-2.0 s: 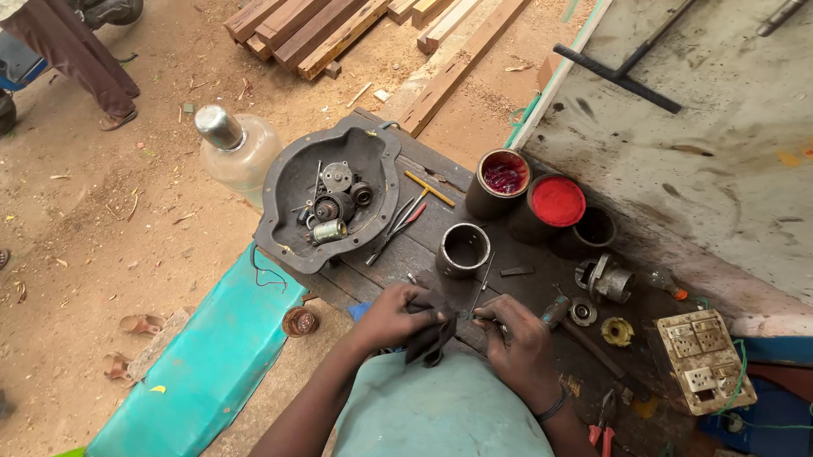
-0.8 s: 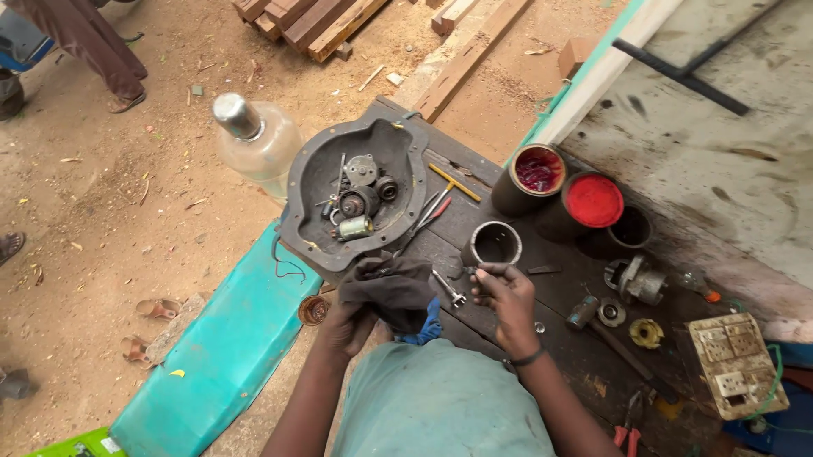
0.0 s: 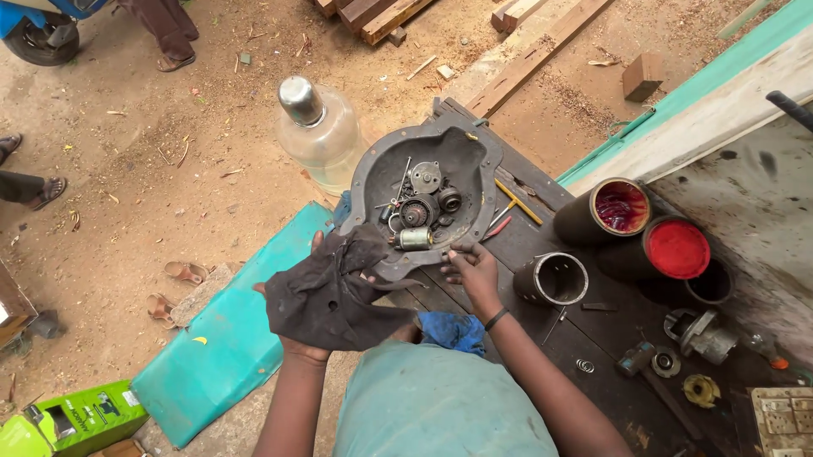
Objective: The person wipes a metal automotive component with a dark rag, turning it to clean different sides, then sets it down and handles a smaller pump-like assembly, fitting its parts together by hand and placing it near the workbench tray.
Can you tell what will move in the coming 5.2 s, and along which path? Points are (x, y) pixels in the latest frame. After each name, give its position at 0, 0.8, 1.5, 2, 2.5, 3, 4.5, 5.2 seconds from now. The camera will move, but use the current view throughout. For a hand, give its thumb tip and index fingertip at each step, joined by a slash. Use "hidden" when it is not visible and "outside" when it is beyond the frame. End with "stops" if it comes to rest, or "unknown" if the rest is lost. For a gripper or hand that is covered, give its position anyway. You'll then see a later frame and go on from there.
dark rag: (330, 298) (400, 305) (455, 313) (455, 333) (491, 296) (537, 305) (597, 327) (575, 346)
cast metal starter housing: (701, 334) (701, 334) (701, 334) (685, 341) outside outside (776, 445) (792, 446)
left hand: (246, 286)/(323, 234) (409, 291)/(438, 287) (454, 322)/(453, 313) (466, 315)/(460, 298) (466, 273)/(486, 270) (514, 295)/(530, 294) (564, 309)/(583, 307) (595, 333)/(615, 339)
right hand: (453, 253)/(452, 246) (509, 297)/(504, 294) (664, 329)/(655, 333) (671, 328)/(678, 349) (732, 390)/outside (720, 423)/outside (644, 436)/(736, 402) (663, 439)/(771, 410)

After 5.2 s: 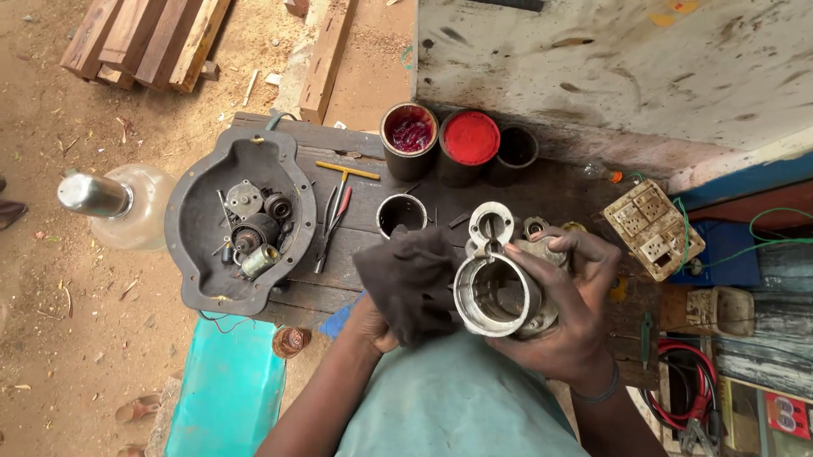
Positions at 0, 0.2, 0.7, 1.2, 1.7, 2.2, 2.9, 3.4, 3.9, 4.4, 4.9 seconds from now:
dark rag: (409, 282) (421, 300) (410, 270) (357, 243) (468, 263) (442, 265) (427, 296) (428, 314) (418, 302) (412, 280) (416, 260)
cast metal starter housing: (500, 279) (498, 288) (510, 297) (506, 283) (502, 309) (500, 303) (492, 293) (476, 280) (469, 277) (502, 274) (547, 266)
left hand: (413, 262)/(441, 253) (444, 274)/(452, 262) (388, 253)/(417, 238) (347, 257)/(375, 203) (465, 300)/(447, 186) (454, 251)/(430, 208) (445, 259)/(479, 266) (440, 272)/(473, 264) (414, 285)/(432, 270) (411, 265)/(434, 245) (402, 261)/(418, 247)
right hand: (475, 321)/(510, 250) (464, 328)/(513, 262) (480, 349)/(537, 264) (475, 327)/(531, 258) (465, 323)/(494, 266) (484, 347)/(495, 260) (465, 343)/(512, 275) (461, 339)/(494, 267) (467, 323)/(490, 259) (495, 324)/(523, 262) (552, 310)/(568, 253)

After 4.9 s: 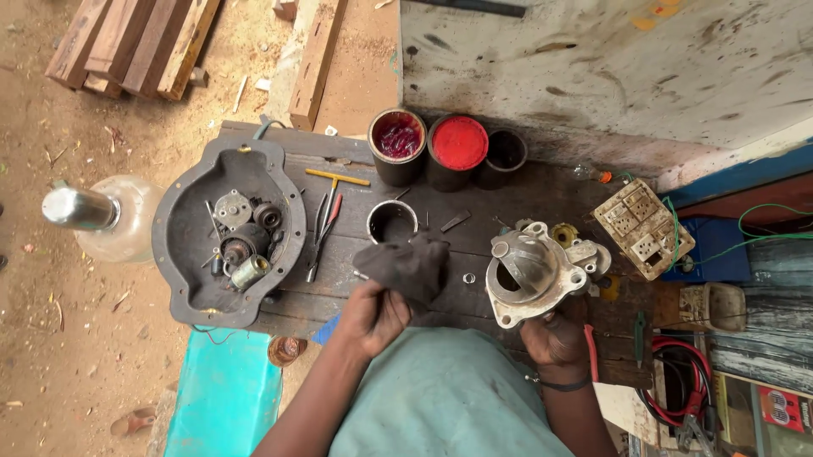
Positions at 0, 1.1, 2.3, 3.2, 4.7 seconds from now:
dark rag: (406, 267) (423, 290) (431, 297) (449, 315) (431, 297)
cast metal starter housing: (536, 273) (494, 287) (482, 309) (500, 319) (486, 308)
left hand: (392, 268)/(408, 254) (442, 313)/(461, 277) (435, 331)/(443, 261) (457, 336)/(461, 269) (446, 309)/(443, 268)
right hand: (542, 317)/(558, 259) (511, 326)/(517, 256) (492, 276)/(457, 262) (517, 294)/(494, 273) (504, 270)/(488, 260)

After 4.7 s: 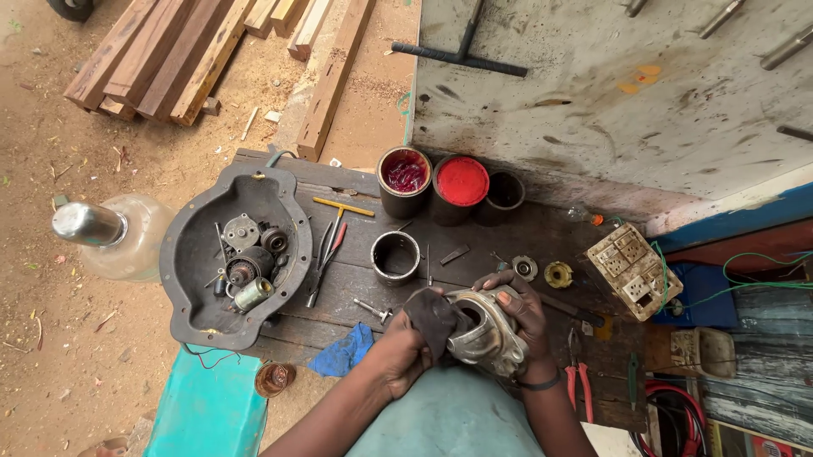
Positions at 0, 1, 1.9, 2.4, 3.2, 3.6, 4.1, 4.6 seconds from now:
dark rag: (432, 320) (439, 320) (439, 300) (440, 300) (436, 288) (451, 306) (457, 300) (469, 279)
cast metal starter housing: (485, 333) (491, 338) (512, 313) (510, 293) (503, 315) (509, 321) (512, 329) (516, 331)
left hand: (446, 332)/(445, 292) (449, 338)/(457, 307) (455, 300)/(453, 265) (480, 305)/(481, 259) (458, 307)/(462, 248) (453, 330)/(479, 253) (469, 329)/(489, 261) (491, 275)/(506, 253)
right hand: (504, 296)/(488, 286) (507, 315)/(500, 302) (548, 282)/(527, 275) (509, 305)/(554, 263) (456, 357)/(528, 316) (460, 362)/(509, 339) (463, 373)/(523, 335) (463, 368)/(498, 341)

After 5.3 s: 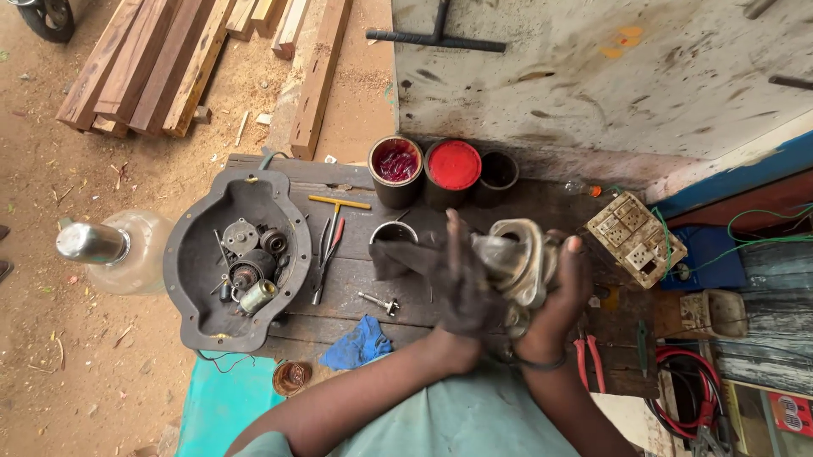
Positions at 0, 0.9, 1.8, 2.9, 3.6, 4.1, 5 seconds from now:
dark rag: (451, 282) (493, 236) (386, 253) (457, 282) (464, 259) (460, 260) (441, 275)
cast metal starter housing: (516, 267) (556, 275) (540, 272) (532, 293) (535, 293) (532, 293) (513, 302)
left hand: (486, 266)/(468, 232) (527, 275)/(535, 219) (365, 249)/(390, 231) (525, 320)/(527, 263) (504, 283)/(498, 242) (502, 293)/(497, 276) (495, 306)/(480, 270)
right hand: (577, 248)/(544, 239) (548, 256)/(558, 260) (568, 267)/(545, 250) (587, 287)/(586, 276) (562, 297)/(583, 281) (558, 296)/(576, 280) (534, 291)/(541, 274)

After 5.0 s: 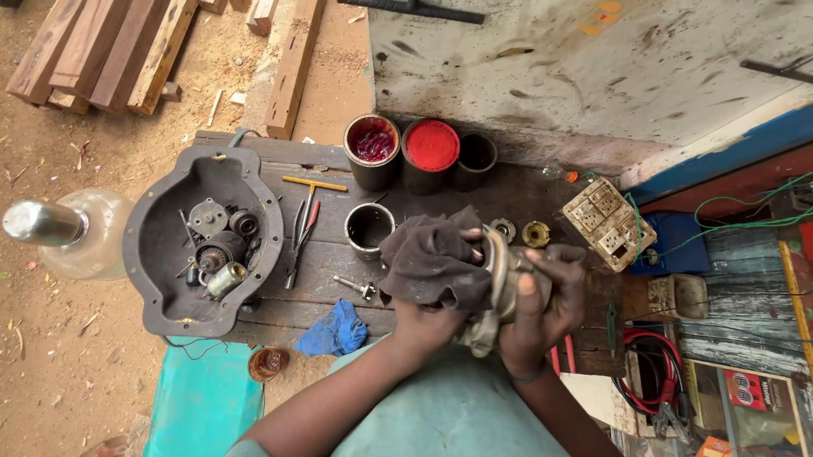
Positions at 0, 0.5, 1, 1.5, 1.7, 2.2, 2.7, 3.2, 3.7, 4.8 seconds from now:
dark rag: (432, 260) (451, 280) (455, 287) (453, 261) (465, 261) (465, 275) (450, 260) (453, 286) (441, 270) (445, 242)
cast metal starter housing: (504, 289) (528, 279) (546, 300) (518, 333) (507, 339) (559, 313) (533, 320) (529, 333) (515, 324) (484, 299)
left hand: (486, 293)/(472, 256) (521, 335)/(482, 236) (520, 335)/(495, 253) (486, 300)/(493, 247) (473, 286)/(477, 260) (467, 324)/(472, 312) (471, 292)/(494, 261) (477, 299)/(491, 264) (467, 305)/(480, 255) (431, 258)/(453, 255)
right hand: (526, 278)/(533, 261) (573, 275)/(566, 261) (572, 325)/(583, 293) (500, 376)/(516, 360) (486, 383)/(500, 370) (623, 328)/(623, 301) (595, 298)/(573, 283) (557, 290)/(540, 283) (565, 300)/(549, 285) (520, 273)/(512, 261)

